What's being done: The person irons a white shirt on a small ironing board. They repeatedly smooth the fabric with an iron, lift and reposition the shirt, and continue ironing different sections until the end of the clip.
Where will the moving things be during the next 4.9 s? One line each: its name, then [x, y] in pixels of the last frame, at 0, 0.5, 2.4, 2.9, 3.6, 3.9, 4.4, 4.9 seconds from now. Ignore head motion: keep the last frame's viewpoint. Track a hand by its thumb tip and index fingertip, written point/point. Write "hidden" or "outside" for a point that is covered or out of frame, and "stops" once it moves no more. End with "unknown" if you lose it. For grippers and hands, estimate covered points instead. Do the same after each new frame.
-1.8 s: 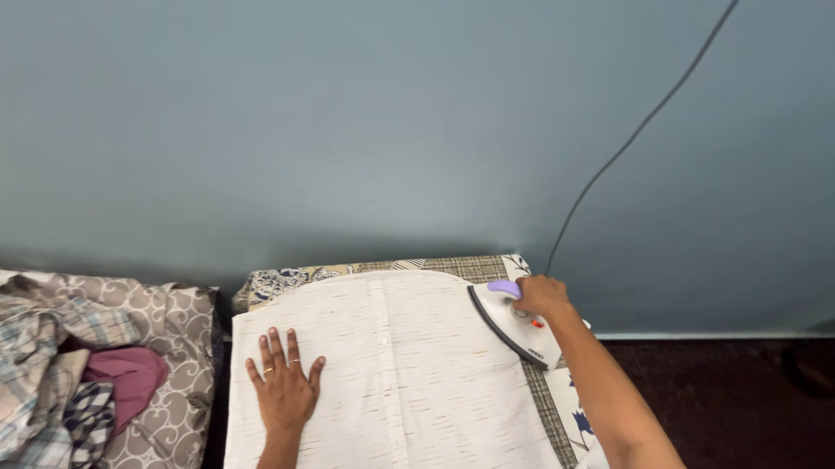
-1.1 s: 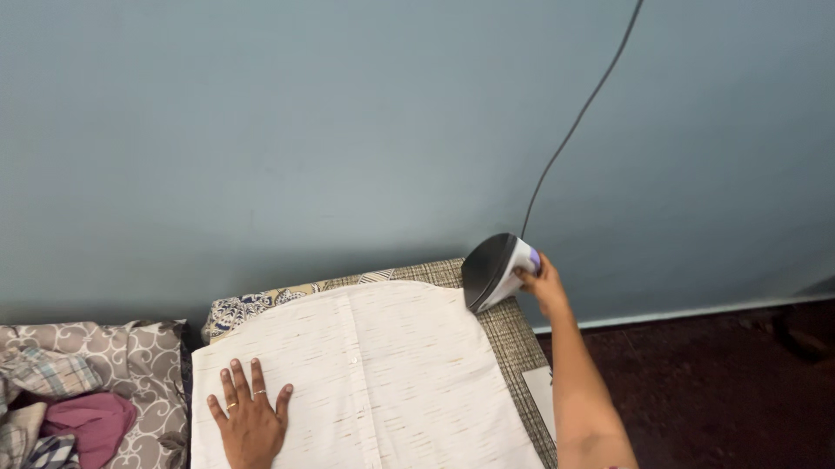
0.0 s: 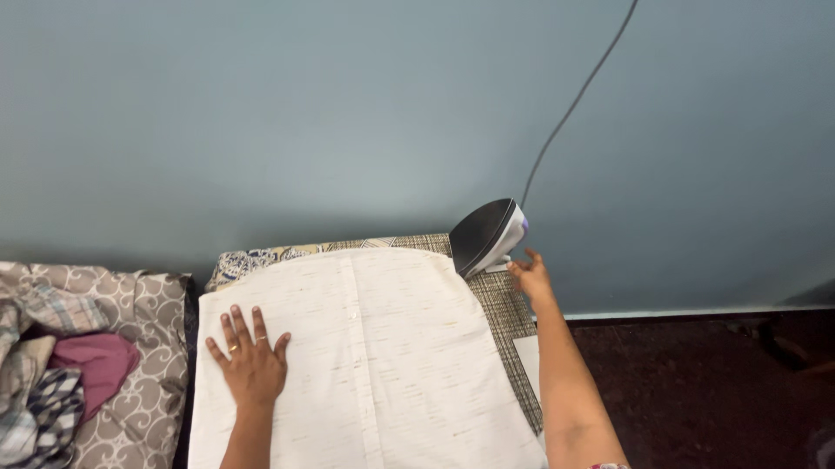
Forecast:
white flecked shirt: [363, 365] [358, 381] [319, 277] [370, 343] [399, 345] [337, 334] [329, 358] [354, 224]
left hand: [284, 334]/[254, 310] [421, 421]/[433, 377] unknown
right hand: [508, 263]/[526, 250] [448, 329]/[457, 313] [421, 253]/[395, 241] [454, 234]/[446, 230] [486, 240]/[483, 216] [469, 255]/[470, 241] [486, 267]/[485, 255] [564, 28]/[550, 28]

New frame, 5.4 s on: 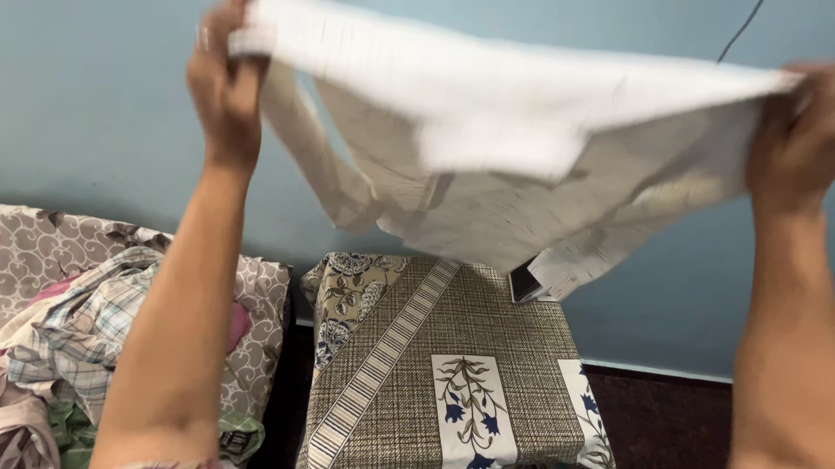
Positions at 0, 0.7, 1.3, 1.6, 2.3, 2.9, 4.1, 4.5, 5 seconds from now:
white and purple iron: [527, 284] [527, 284] [527, 284] [527, 284] [527, 284] [527, 284] [555, 270] [605, 282] [699, 394]
white flecked shirt: [502, 143] [447, 290] [450, 182] [471, 214] [445, 353] [420, 338] [433, 338] stops
left hand: [257, 57]/[259, 39] [283, 230]/[282, 214] [250, 136]/[254, 127] [290, 201]/[288, 179] [359, 324]/[353, 318] [345, 268]/[330, 266] [419, 279]/[416, 262] [435, 290]/[436, 274] [487, 417]/[503, 389]
right hand: [777, 96]/[774, 92] [625, 272]/[609, 263] [652, 99]/[653, 71] [708, 168]/[706, 139] [580, 344]/[583, 338] [487, 279]/[487, 274] [563, 280]/[575, 267] [605, 283]/[625, 278] [661, 338]/[684, 331]

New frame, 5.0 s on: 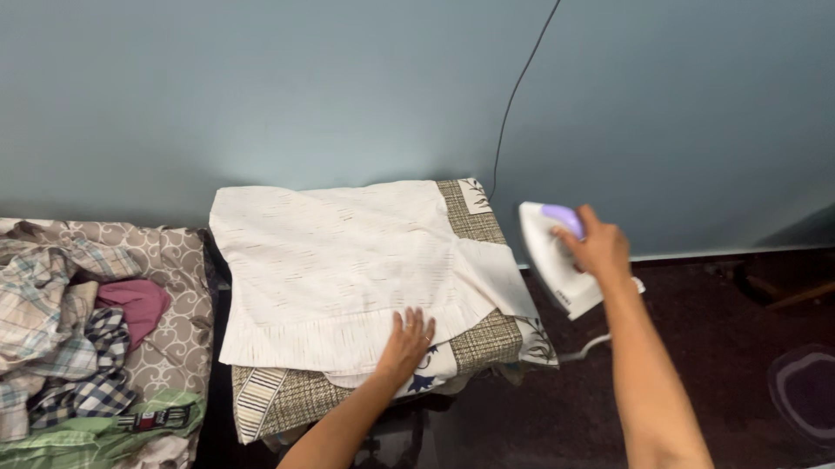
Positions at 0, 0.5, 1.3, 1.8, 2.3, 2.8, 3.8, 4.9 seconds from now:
white and purple iron: [564, 261] [594, 244] [470, 286] [428, 302] [423, 311] [441, 309] [430, 304] [422, 324]
white flecked shirt: [355, 280] [355, 280] [355, 280] [342, 286] [338, 297] [344, 286] stops
left hand: [420, 348]/[431, 317] [459, 350]/[469, 315] [264, 317]/[241, 325] [217, 339]/[214, 342] [219, 407]/[210, 404] [351, 373]/[339, 366] [321, 391]/[328, 382] [383, 418]/[380, 416]
right hand: [554, 228]/[576, 217] [575, 212]/[594, 205] [457, 248]/[471, 243] [418, 264]/[436, 262] [414, 274]/[430, 270] [433, 276]/[447, 269] [418, 273]/[433, 270] [407, 310]/[416, 294]

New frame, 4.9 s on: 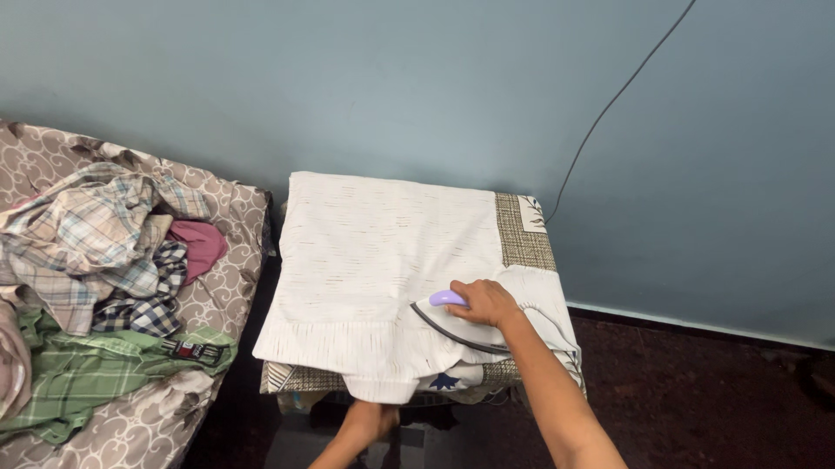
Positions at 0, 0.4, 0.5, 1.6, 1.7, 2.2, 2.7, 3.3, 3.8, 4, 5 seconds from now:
white and purple iron: [462, 323] [458, 327] [461, 329] [452, 301] [449, 306] [466, 272] [457, 304] [546, 338] [469, 317] [470, 297] [479, 229]
left hand: [397, 403]/[394, 400] [422, 382]/[424, 360] [424, 384]/[423, 378] [387, 332]/[388, 305] [364, 314]/[362, 286] [350, 304]/[345, 271] [348, 304]/[344, 273] [446, 384]/[454, 347] [400, 309]/[395, 285] [357, 293]/[347, 264] [349, 294]/[345, 261]
right hand: [448, 308]/[458, 296] [442, 317]/[455, 308] [447, 321]/[461, 310] [440, 279]/[456, 273] [436, 290]/[450, 283] [460, 237]/[478, 243] [452, 281]/[466, 276] [534, 296]/[550, 295] [464, 284]/[479, 284] [469, 264]/[483, 268] [480, 195]/[493, 201]

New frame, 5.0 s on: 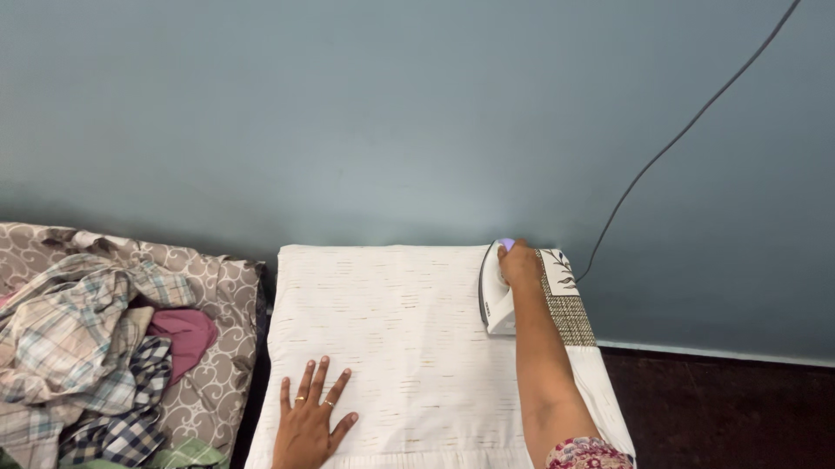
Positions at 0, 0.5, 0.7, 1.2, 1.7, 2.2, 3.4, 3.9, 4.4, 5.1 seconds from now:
white and purple iron: [502, 287] [474, 352] [468, 354] [467, 298] [462, 313] [464, 362] [448, 358] [446, 386] [408, 395] [335, 327]
white flecked shirt: [404, 362] [404, 362] [404, 362] [404, 362] [404, 362] [404, 367] [390, 375] [401, 368] stops
left hand: [357, 413]/[347, 371] [356, 412]/[347, 371] [357, 412]/[345, 371] [361, 410]/[349, 369] [358, 410]/[344, 368] [287, 304]/[288, 314] [268, 331]/[258, 332] [284, 355]/[254, 329] [309, 416]/[281, 382] [308, 423]/[277, 391]
right hand: [500, 247]/[516, 250] [466, 312]/[481, 313] [460, 314]/[476, 317] [459, 259]/[475, 262] [451, 275]/[468, 276] [452, 323]/[470, 329] [436, 330]/[451, 325] [430, 357]/[448, 355] [391, 366]/[411, 359] [316, 292]/[337, 285]

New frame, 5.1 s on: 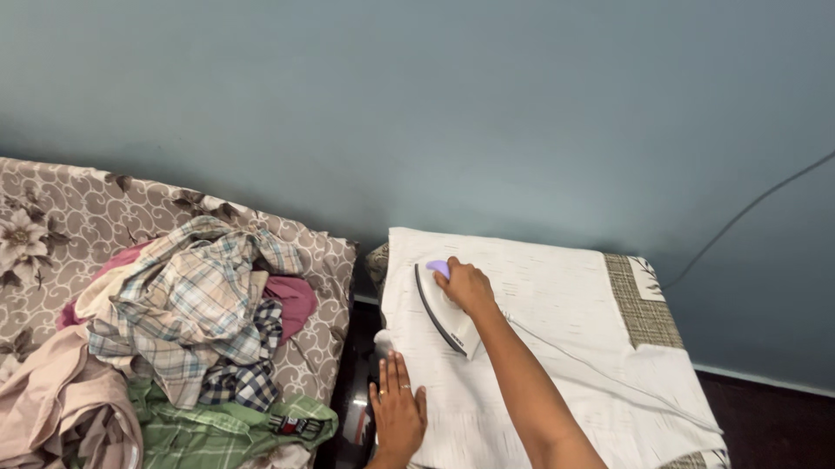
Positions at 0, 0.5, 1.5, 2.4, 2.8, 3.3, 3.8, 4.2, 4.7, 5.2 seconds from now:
white and purple iron: [447, 307] [426, 283] [456, 283] [572, 309] [613, 329] [653, 302] [650, 289] [647, 282] stops
white flecked shirt: [515, 354] [515, 354] [515, 354] [515, 354] [515, 354] [515, 354] [515, 354] [515, 354] [499, 357] [510, 363]
left hand: [421, 387]/[396, 355] [418, 386]/[395, 354] [447, 346]/[424, 315] [444, 353]/[422, 322] [442, 351]/[421, 320] [437, 352]/[416, 322] [441, 352]/[421, 321] [436, 348]/[415, 318] [374, 293]/[358, 289] [380, 300]/[364, 299]
right hand: [436, 274]/[451, 271] [414, 257]/[427, 253] [441, 250]/[457, 247] [564, 273]/[580, 277] [608, 305]/[618, 297] [668, 302]/[673, 286] [667, 293]/[673, 276] [646, 315]/[646, 317] [598, 332]/[605, 333] [620, 349]/[624, 349]

